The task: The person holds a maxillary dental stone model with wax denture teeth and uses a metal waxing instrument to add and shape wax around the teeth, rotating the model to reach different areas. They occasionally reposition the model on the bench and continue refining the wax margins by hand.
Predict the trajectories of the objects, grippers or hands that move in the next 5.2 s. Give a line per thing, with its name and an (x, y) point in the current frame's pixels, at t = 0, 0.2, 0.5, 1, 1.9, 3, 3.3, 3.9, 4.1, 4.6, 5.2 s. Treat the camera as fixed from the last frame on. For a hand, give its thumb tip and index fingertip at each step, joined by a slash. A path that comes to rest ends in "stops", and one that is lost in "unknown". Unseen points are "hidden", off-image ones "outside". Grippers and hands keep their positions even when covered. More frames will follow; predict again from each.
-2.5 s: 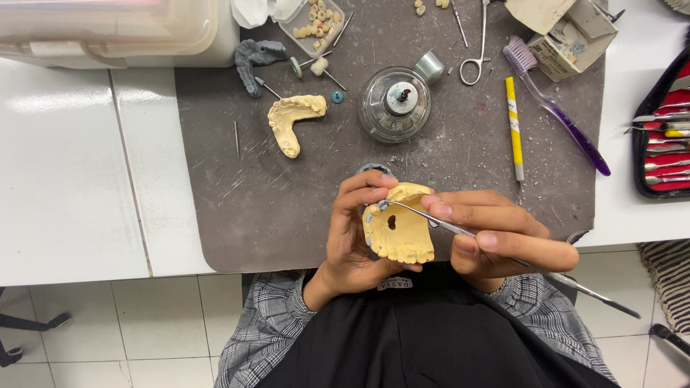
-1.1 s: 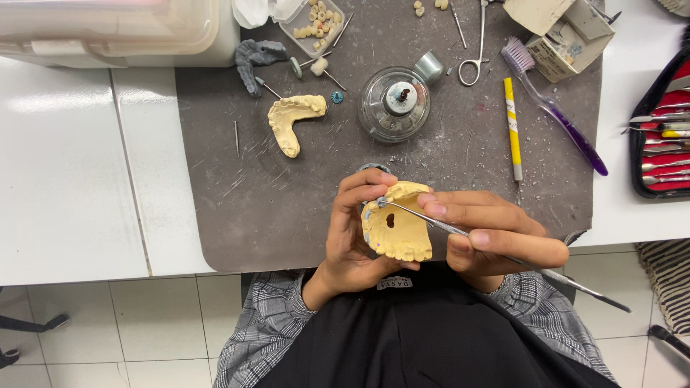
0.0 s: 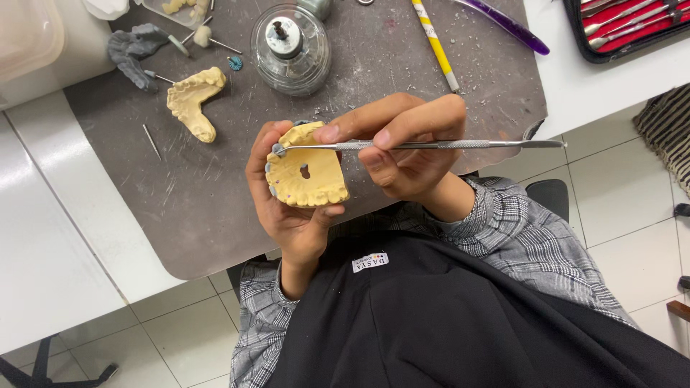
double-ended metal waxing instrument: (423, 144) (421, 147) (421, 148) (578, 194) (397, 95) (390, 91) (407, 105) (452, 122) (449, 122) (444, 127) (444, 128)
left hand: (343, 208)/(274, 140) (339, 211)/(272, 138) (338, 211)/(269, 139) (328, 211)/(264, 128) (318, 215)/(271, 116) (317, 219)/(266, 121) (298, 224)/(273, 120) (302, 219)/(277, 118) (305, 213)/(277, 118) stops
right hand: (368, 148)/(390, 123) (368, 151)/(388, 124) (368, 154)/(387, 128) (562, 209)/(587, 167) (359, 85)/(373, 70) (352, 81)/(366, 62) (389, 101)/(388, 79) (389, 115)/(427, 95) (383, 117)/(421, 101) (377, 124)/(416, 103) (376, 124)/(415, 104)

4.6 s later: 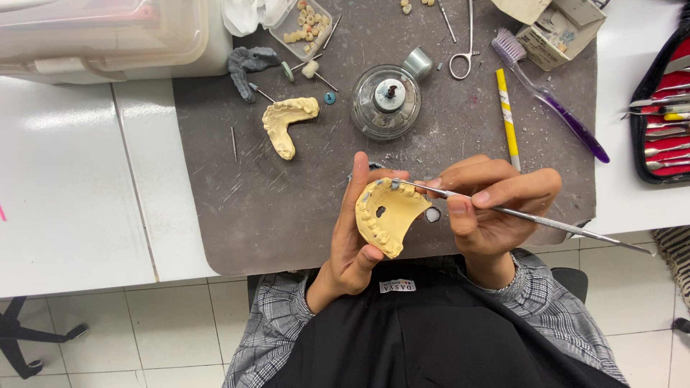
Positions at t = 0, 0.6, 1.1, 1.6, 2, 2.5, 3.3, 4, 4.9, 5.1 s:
yellow full-arch dental stone model: (389, 214) (390, 214) (390, 213) (390, 213) (390, 213) (390, 213) (389, 214) (392, 220) (388, 229) (377, 227)
double-ended metal waxing instrument: (520, 214) (520, 216) (523, 217) (523, 218) (523, 218) (517, 219) (519, 220) (481, 163) (475, 160) (475, 160)
left hand: (373, 254)/(359, 159) (374, 253)/(360, 159) (374, 253)/(360, 158) (374, 251)/(360, 158) (375, 250)/(361, 158) (374, 252)/(360, 158) (375, 252)/(359, 159) (399, 266)/(371, 176) (391, 272)/(355, 181) (360, 265)/(337, 172)
right hand: (455, 192)/(497, 185) (456, 193)/(496, 186) (461, 191)/(500, 184) (461, 191)/(500, 184) (460, 192)/(499, 185) (453, 195)/(492, 188) (455, 193)/(494, 186) (467, 152)/(464, 137) (456, 150)/(459, 136) (457, 146)/(457, 125)

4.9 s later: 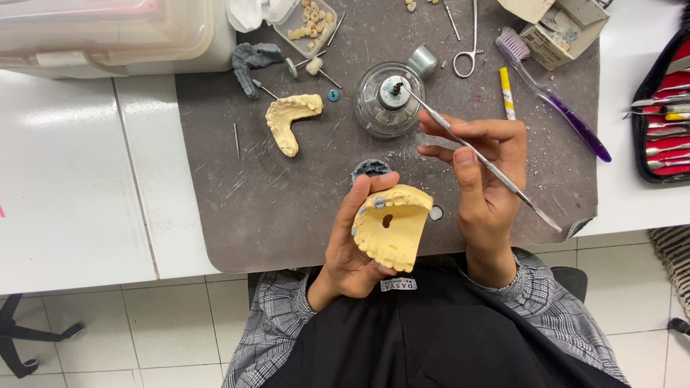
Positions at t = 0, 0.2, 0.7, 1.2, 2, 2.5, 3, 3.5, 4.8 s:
yellow full-arch dental stone model: (392, 226) (382, 224) (387, 216) (385, 213) stops
double-ended metal waxing instrument: (480, 157) (480, 157) (496, 217) (493, 222) stops
left hand: (395, 269)/(360, 178) (364, 262)/(341, 169) (378, 254)/(342, 170) (378, 252)/(342, 172) (376, 249)/(339, 169) (376, 249)/(339, 169) (375, 249)/(338, 168) stops
right hand: (462, 147)/(464, 134) (463, 143)/(462, 123) (463, 206)/(483, 190) (445, 203)/(481, 194) (444, 202)/(480, 193) (443, 202)/(478, 194) (442, 203)/(475, 197) (439, 204)/(474, 197) (445, 207)/(479, 199)

